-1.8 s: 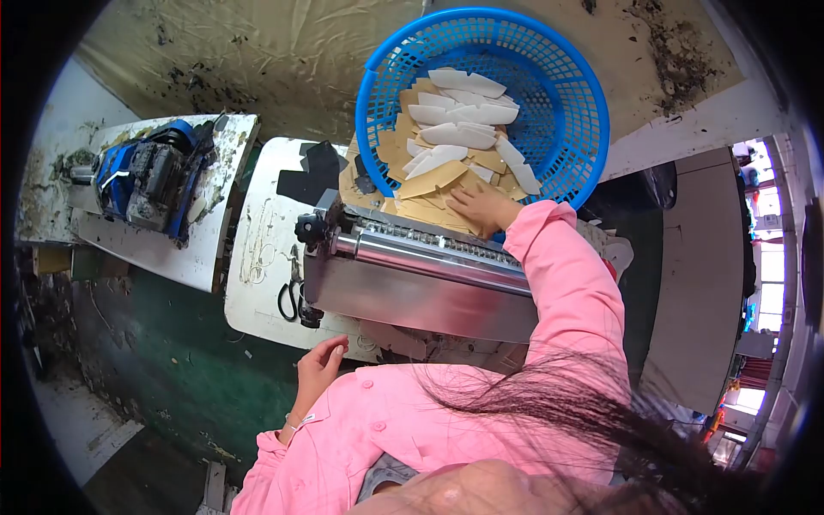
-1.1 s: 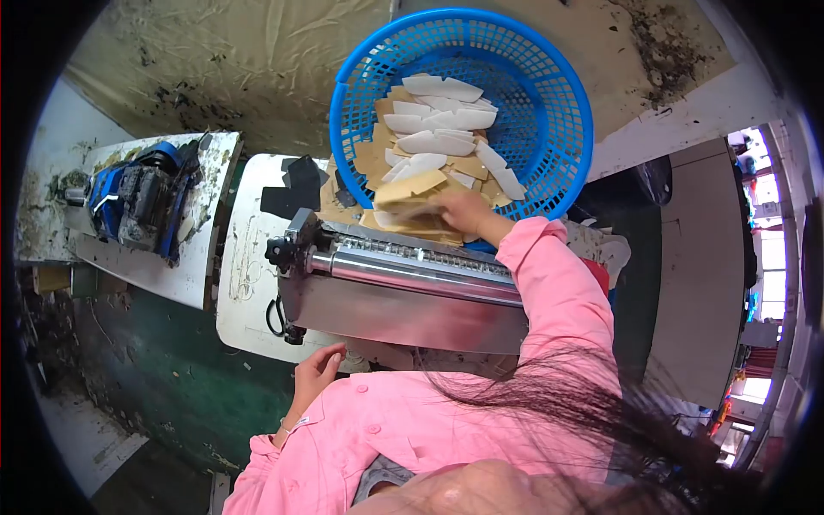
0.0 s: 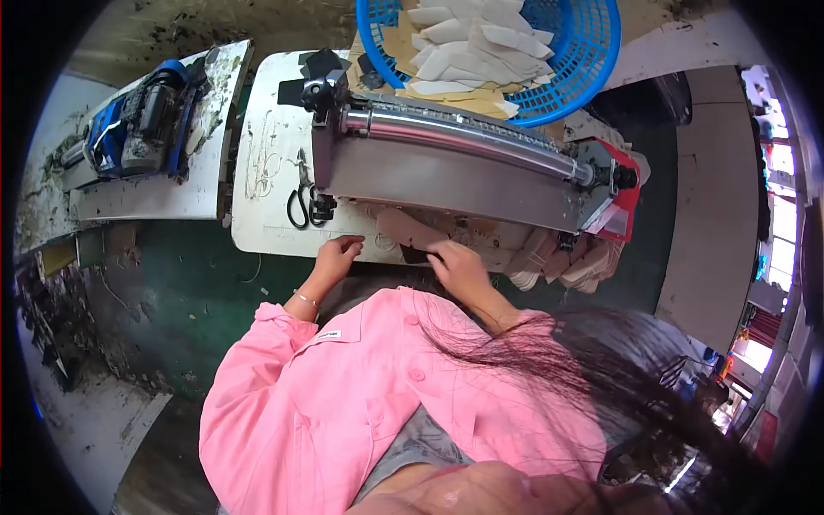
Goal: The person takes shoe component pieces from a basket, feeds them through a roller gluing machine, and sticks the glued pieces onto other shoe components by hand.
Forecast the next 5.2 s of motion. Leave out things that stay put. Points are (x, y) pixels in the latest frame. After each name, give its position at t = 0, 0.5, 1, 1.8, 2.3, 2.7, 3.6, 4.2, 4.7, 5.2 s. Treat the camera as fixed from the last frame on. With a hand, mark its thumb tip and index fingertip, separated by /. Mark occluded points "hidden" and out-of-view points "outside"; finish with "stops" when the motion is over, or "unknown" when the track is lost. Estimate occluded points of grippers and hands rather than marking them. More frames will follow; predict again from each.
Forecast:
stack of tan shoe pieces: (411, 230) (409, 230) (417, 241) (418, 236) (364, 221) (379, 216) (390, 219) (409, 210) (392, 209) (399, 210)
tan notched shoe piece: hidden hidden hidden hidden (443, 207) (417, 215) (446, 186) (497, 98) hidden hidden
tan notched shoe piece: hidden hidden hidden hidden hidden hidden hidden hidden (461, 200) (512, 95)
left hand: (359, 244)/(361, 238) (375, 249)/(382, 245) (407, 252)/(405, 247) (413, 248)/(432, 225) (388, 219)/(387, 185) (407, 199)/(408, 195) (399, 199)/(404, 193) (434, 199)/(423, 193) (423, 198)/(416, 192) (421, 193)/(419, 187)
right hand: (429, 259)/(432, 251) (421, 253)/(433, 231) (424, 263)/(432, 228) (440, 236)/(437, 210) (486, 221)/(492, 208) (429, 242)/(433, 247) (468, 203)/(466, 214) (455, 224)/(454, 227) (454, 227)/(455, 231) (441, 230)/(446, 231)

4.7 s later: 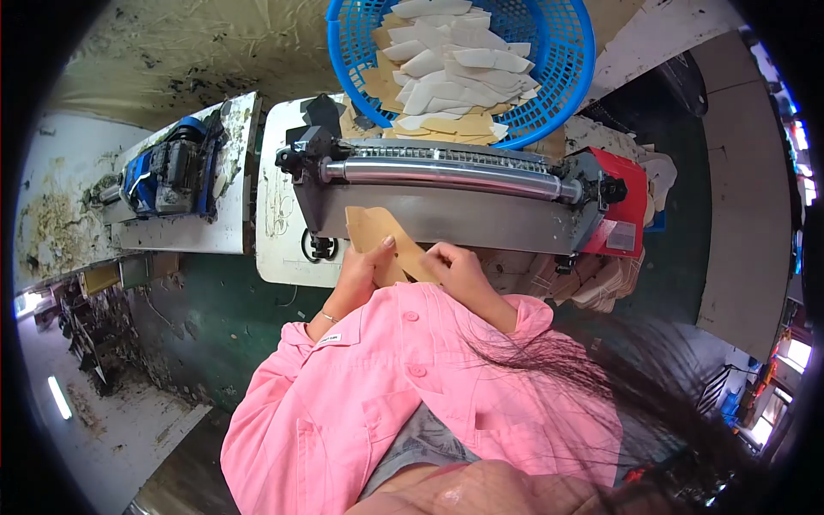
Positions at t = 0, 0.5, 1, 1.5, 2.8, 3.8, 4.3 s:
stack of tan shoe pieces: (372, 247) (379, 248) (386, 247) (371, 254) (381, 259) (393, 261) (412, 271)
tan notched shoe piece: (402, 243) (446, 132) (446, 132) (446, 132) (446, 132) hidden hidden
tan notched shoe piece: hidden hidden hidden (400, 247) (425, 139) hidden hidden
left hand: (390, 239)/(389, 232) (388, 234)/(392, 226) (394, 234)/(390, 232) (391, 245)/(386, 233) (385, 246)/(391, 238) (392, 256)/(396, 251) (420, 259)/(417, 258)
right hand: (425, 262)/(429, 265) (410, 266)/(420, 265) (419, 263)/(425, 262) (423, 261)/(429, 262) (430, 247)/(432, 257) (490, 210)/(489, 217) (436, 302)/(445, 302)

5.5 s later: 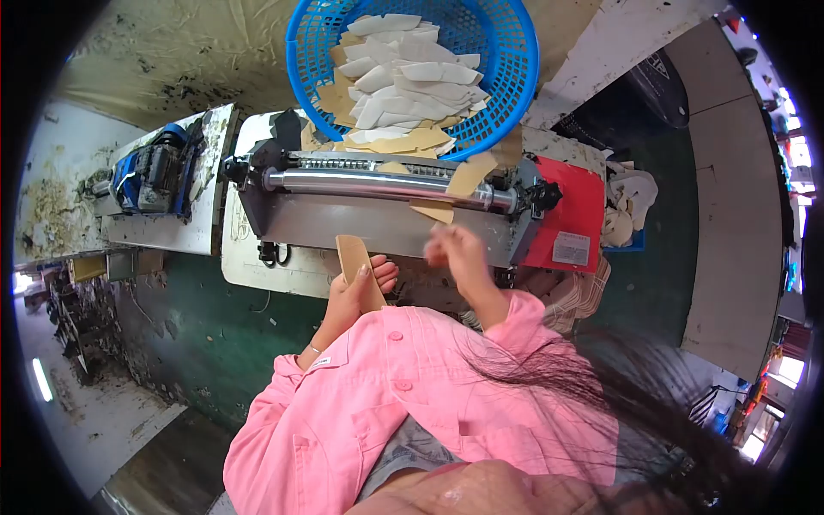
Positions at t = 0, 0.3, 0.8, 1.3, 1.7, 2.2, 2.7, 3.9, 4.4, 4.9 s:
stack of tan shoe pieces: (359, 272) (366, 269) (361, 271) (335, 265) (323, 265) (330, 253) (346, 271) (320, 261) (340, 256) (316, 255)
tan shoe piece with white back: (470, 176) (470, 236) (461, 170) (432, 172) (429, 142) stops
left hand: (364, 263)/(380, 257) (374, 260)/(387, 257) (370, 263)/(384, 257) (342, 258)/(357, 251) (328, 257)/(344, 248) (327, 245)/(345, 236) (334, 251)/(345, 240) (315, 249)/(325, 248) (340, 244)/(350, 242) (310, 242)/(322, 240)
right hand: (440, 227)/(432, 242) (422, 277)/(424, 283) (458, 243)/(462, 239) (439, 166)/(441, 163) (425, 167)/(430, 165) (342, 289)/(353, 282) (372, 279)/(379, 281) (364, 165)/(376, 141) (428, 170)/(441, 144) (390, 165)/(402, 144)

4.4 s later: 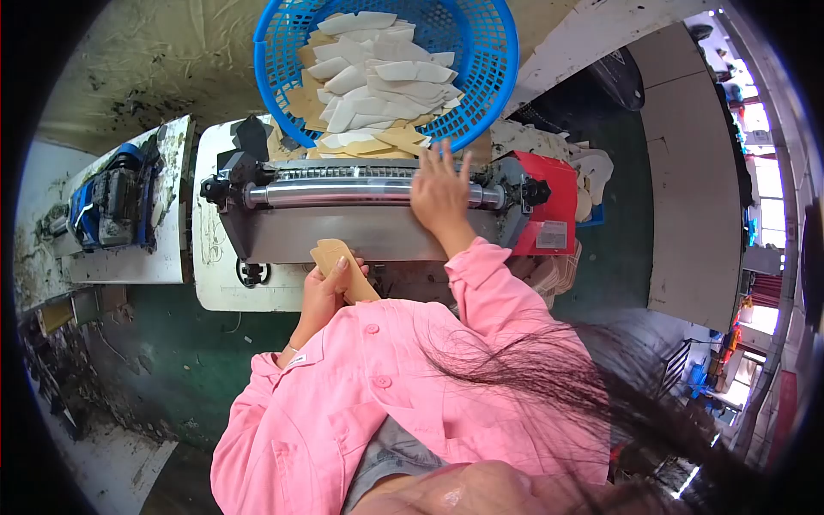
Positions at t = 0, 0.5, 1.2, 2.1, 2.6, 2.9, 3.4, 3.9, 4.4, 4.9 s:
stack of tan shoe pieces: (344, 270) (316, 273) (321, 294) (366, 279) (349, 287) (345, 284) (339, 286) (338, 288) (333, 287) (332, 282)
tan notched shoe piece: hidden hidden hidden hidden hidden hidden (359, 269) (366, 268) (383, 197) hidden
tan notched shoe piece: hidden hidden hidden hidden hidden hidden hidden hidden (345, 272) (374, 223)
left hand: (344, 258)/(351, 254) (310, 260)/(318, 256) (316, 283)/(322, 274) (368, 269)/(370, 256) (350, 268)/(350, 260) (347, 264)/(342, 250) (351, 266)/(348, 264) (346, 263)/(345, 264) (329, 266)/(330, 261) (324, 264)/(332, 256)
right hand: (421, 174)/(430, 147) (382, 172)/(391, 148) (413, 175)/(424, 146) (389, 282)/(391, 281) (391, 270)/(394, 270) (390, 264)/(394, 268) (390, 283)/(399, 286) (397, 275)/(397, 276) (396, 262)/(397, 264) (403, 242)/(401, 252)

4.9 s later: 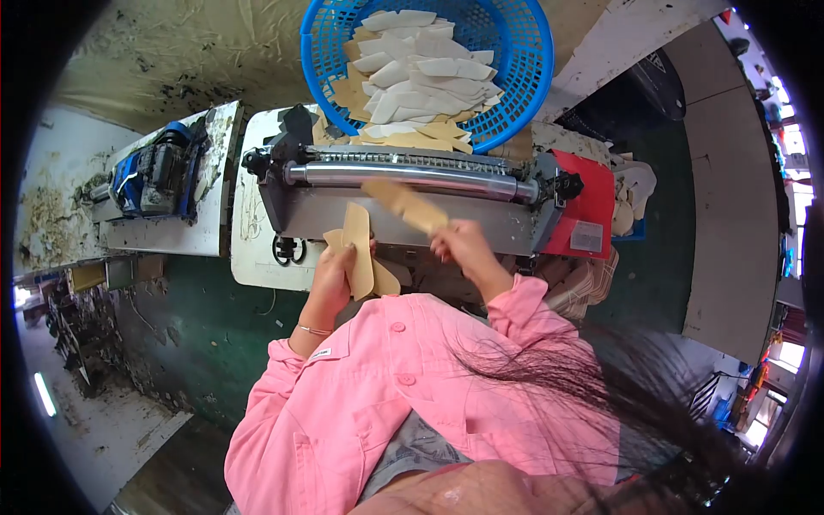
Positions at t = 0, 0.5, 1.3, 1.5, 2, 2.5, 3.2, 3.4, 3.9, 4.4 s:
stack of tan shoe pieces: (359, 259) (354, 263) (370, 262) (368, 261) (358, 266) (361, 261) (369, 271) (371, 260) (379, 267) (384, 258)
tan notched shoe piece: hidden hidden (386, 242) (386, 238) (413, 183) hidden hidden hidden hidden hidden
tan notched shoe piece: hidden hidden hidden hidden (373, 236) (386, 152) hidden hidden hidden hidden
tan notched shoe piece: hidden hidden hidden hidden hidden hidden (420, 209) (406, 151) hidden hidden
left hand: (353, 240)/(362, 234) (348, 246)/(353, 240) (379, 237)/(375, 234) (375, 233)/(378, 234) (358, 238)/(361, 238) (353, 242)/(361, 238) (360, 251)/(371, 240) (370, 237)/(375, 234) (370, 242)/(381, 233) (382, 237)/(387, 227)
right hand: (434, 226)/(431, 237) (436, 225)/(432, 237) (398, 264)/(404, 265) (398, 261)/(405, 263) (408, 242)/(415, 257) (401, 248)/(412, 260) (450, 206)/(443, 209) (398, 275)/(405, 274) (431, 236)/(432, 239) (407, 270)/(415, 271)

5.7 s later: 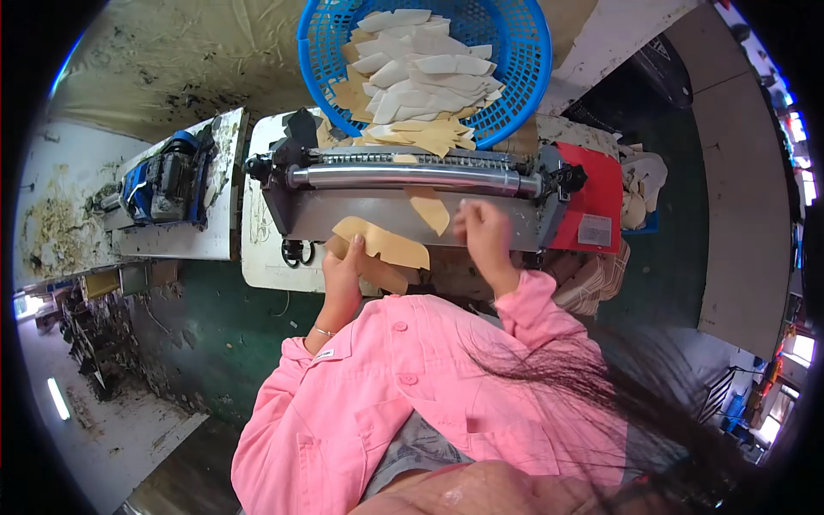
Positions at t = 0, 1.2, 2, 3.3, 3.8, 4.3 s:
tan notched shoe piece: (382, 242) (412, 212) hidden hidden hidden hidden
tan notched shoe piece: hidden (352, 260) (400, 148) hidden hidden hidden
stack of white-backed shoe pieces: hidden hidden hidden (329, 346) (367, 283) (367, 291)
left hand: (357, 235)/(360, 231) (318, 239)/(334, 235) (330, 233)/(358, 198) (260, 443)/(244, 411) (322, 345)/(308, 334) (358, 304)/(351, 292)
right hand: (455, 213)/(452, 217) (431, 217)/(430, 231) (344, 281)/(346, 212) (264, 373)/(266, 375) (389, 286)/(393, 262) (389, 303)/(389, 280)

